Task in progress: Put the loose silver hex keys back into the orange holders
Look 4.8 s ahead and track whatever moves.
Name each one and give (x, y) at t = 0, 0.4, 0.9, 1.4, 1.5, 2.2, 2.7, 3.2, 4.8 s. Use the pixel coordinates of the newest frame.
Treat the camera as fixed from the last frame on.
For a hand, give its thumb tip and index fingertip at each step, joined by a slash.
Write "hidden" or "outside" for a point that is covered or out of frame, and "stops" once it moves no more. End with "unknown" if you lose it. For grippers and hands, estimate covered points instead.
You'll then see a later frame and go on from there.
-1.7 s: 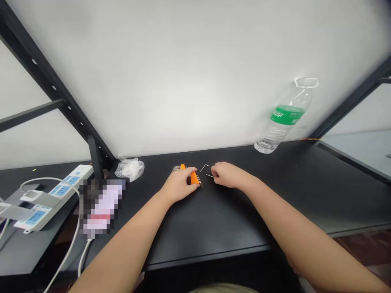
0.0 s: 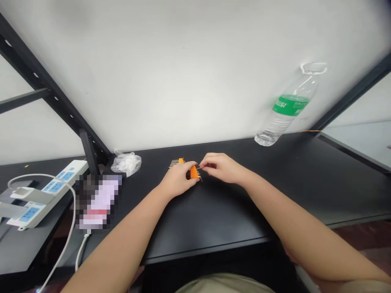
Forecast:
small silver hex key: hidden (208, 166) (206, 165) (199, 165) (199, 167) (197, 165) hidden hidden hidden
small silver hex key: hidden hidden hidden hidden hidden hidden hidden (212, 171) (200, 166)
left hand: (197, 179)/(199, 165) (194, 178)/(197, 162) (196, 180)/(199, 165) (195, 178)/(195, 165) (195, 178)/(196, 165) (194, 177)/(195, 164) (197, 179)/(197, 175) (197, 178)/(201, 168) (196, 178)/(196, 166)
right hand: (207, 168)/(203, 170) (217, 164)/(213, 167) (214, 168)/(214, 168) (208, 166)/(207, 169) (208, 167)/(206, 170) (206, 166)/(202, 170) (203, 173)/(199, 175) (218, 168)/(214, 169) (208, 166)/(207, 170)

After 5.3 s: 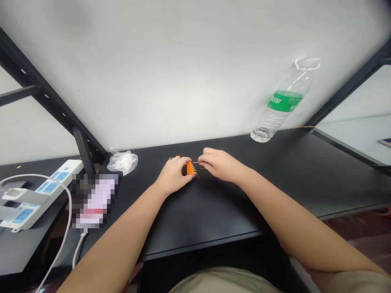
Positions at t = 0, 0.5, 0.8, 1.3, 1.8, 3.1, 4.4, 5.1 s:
orange hex key holder: (189, 168) (189, 167) (189, 167) (190, 168) (192, 170) (191, 167) (200, 160) (210, 154)
orange hex key holder: (178, 157) (178, 157) (178, 157) (178, 157) (178, 157) (178, 157) (178, 162) (182, 167)
left hand: (193, 175)/(193, 163) (193, 174)/(193, 161) (193, 174)/(193, 161) (193, 175)/(194, 163) (195, 176)/(195, 166) (194, 175)/(194, 163) (183, 166)/(185, 155) (185, 172)/(186, 164)
right hand: (204, 163)/(201, 167) (211, 168)/(211, 168) (212, 171)/(213, 172) (206, 165)/(200, 166) unknown

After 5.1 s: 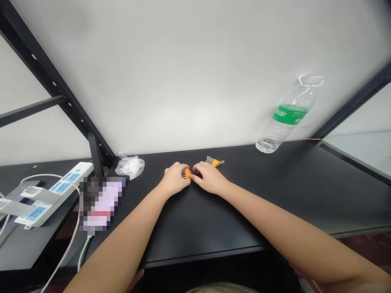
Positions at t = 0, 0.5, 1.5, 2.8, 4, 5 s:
right hand: (192, 176)/(194, 174) (193, 175)/(194, 176) (198, 172)/(194, 172) (198, 177)/(196, 173) (205, 171)/(201, 171) (209, 167)/(204, 167)

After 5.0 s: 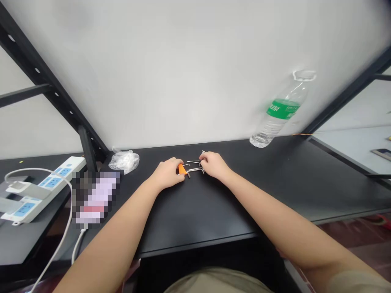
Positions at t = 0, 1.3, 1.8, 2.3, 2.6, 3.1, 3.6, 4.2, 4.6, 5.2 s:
orange hex key holder: (181, 169) (183, 169) (183, 168) (179, 166) (179, 163) (184, 163) (181, 162) (188, 165) (190, 166) (180, 167)
thin silver hex key: hidden hidden hidden (183, 162) (183, 159) (192, 158) (202, 164) hidden hidden hidden
left hand: (184, 176)/(185, 166) (183, 175)/(187, 166) (183, 174)/(187, 167) (179, 171)/(184, 164) (177, 166)/(183, 158) (183, 166)/(188, 158) (178, 165)/(182, 156) (185, 166)/(189, 159) (188, 168)/(193, 161) (177, 168)/(182, 163)
right hand: (204, 161)/(199, 161) (205, 167)/(201, 167) (193, 173)/(193, 170) (201, 171)/(196, 168) (202, 170)/(198, 165) (200, 161)/(197, 159) (207, 164)/(203, 165) (196, 162)/(195, 160) (196, 165)/(196, 163) (210, 165)/(206, 163)

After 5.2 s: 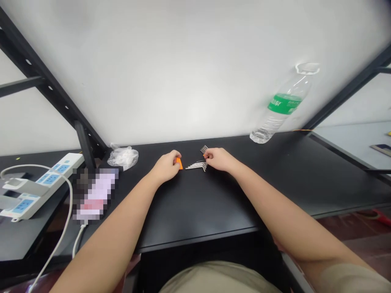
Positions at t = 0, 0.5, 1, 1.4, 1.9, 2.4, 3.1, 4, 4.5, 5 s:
orange hex key holder: (179, 164) (179, 165) (178, 165) (177, 160) (178, 156) (181, 155) (182, 157) (186, 161) (183, 160) (180, 160)
large silver hex key: hidden hidden hidden (192, 169) (193, 172) (192, 159) (193, 160) (191, 165) (189, 165) (186, 167)
left hand: (176, 164)/(181, 159) (183, 169)/(181, 162) (181, 170)/(180, 162) (181, 165)/(179, 156) (179, 157)/(178, 150) (183, 158)/(181, 150) (182, 159)/(182, 151) (188, 168)/(190, 155) (185, 167)/(186, 153) (184, 166)/(182, 154)
right hand: (210, 161)/(205, 160) (210, 161)/(205, 162) (204, 168)/(202, 168) (204, 170)/(203, 171) (203, 171)/(202, 172) (202, 160)/(199, 162) (201, 158)/(200, 160) (192, 166)/(192, 166) (192, 168)/(192, 169) (204, 167)/(203, 169)

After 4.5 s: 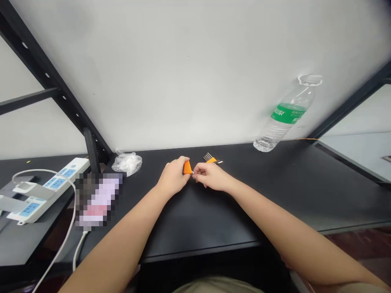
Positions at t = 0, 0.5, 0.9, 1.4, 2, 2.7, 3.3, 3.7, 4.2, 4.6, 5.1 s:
medium silver hex key: hidden hidden hidden hidden hidden (201, 174) (195, 170) stops
right hand: (195, 176)/(196, 177) (207, 175)/(207, 177) (205, 171)/(203, 173) (203, 167)/(200, 171) (197, 174)/(193, 172) (209, 177)/(209, 178) (204, 170)/(200, 174) (199, 171)/(195, 171) (205, 169)/(203, 170) (210, 171)/(210, 174) (204, 172)/(202, 174)

